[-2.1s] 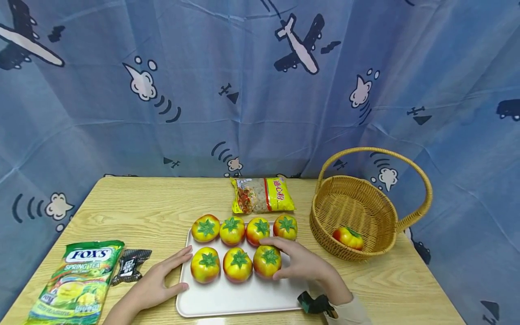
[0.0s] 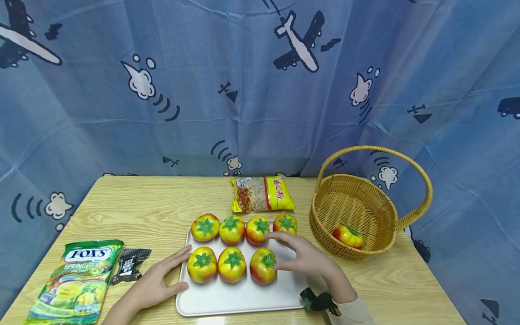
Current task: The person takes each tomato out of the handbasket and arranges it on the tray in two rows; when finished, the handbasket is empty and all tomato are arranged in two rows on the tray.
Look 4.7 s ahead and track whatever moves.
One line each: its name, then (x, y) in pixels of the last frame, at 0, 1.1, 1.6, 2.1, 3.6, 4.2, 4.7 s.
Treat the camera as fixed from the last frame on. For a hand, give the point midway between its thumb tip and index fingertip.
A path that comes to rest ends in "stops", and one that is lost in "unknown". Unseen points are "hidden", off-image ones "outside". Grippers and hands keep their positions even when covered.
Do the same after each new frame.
yellow-red tomato: (348, 237) (348, 237) (348, 237) (348, 236) (346, 221) (317, 237) (297, 258)
right hand: (277, 250) (343, 222) (357, 223) (354, 231) (349, 216) (323, 232) (303, 251)

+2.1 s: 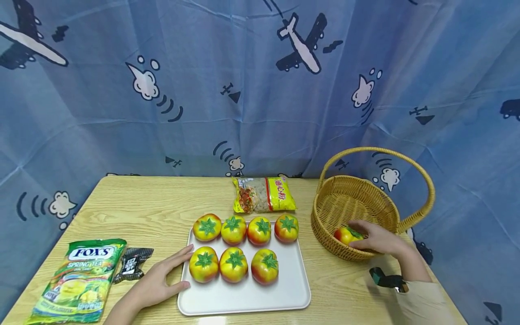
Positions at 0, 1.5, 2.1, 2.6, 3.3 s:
yellow-red tomato: (349, 237) (347, 220) (319, 237) (299, 257) (291, 262)
right hand: (355, 232) (351, 217) (325, 233) (304, 252) (297, 257)

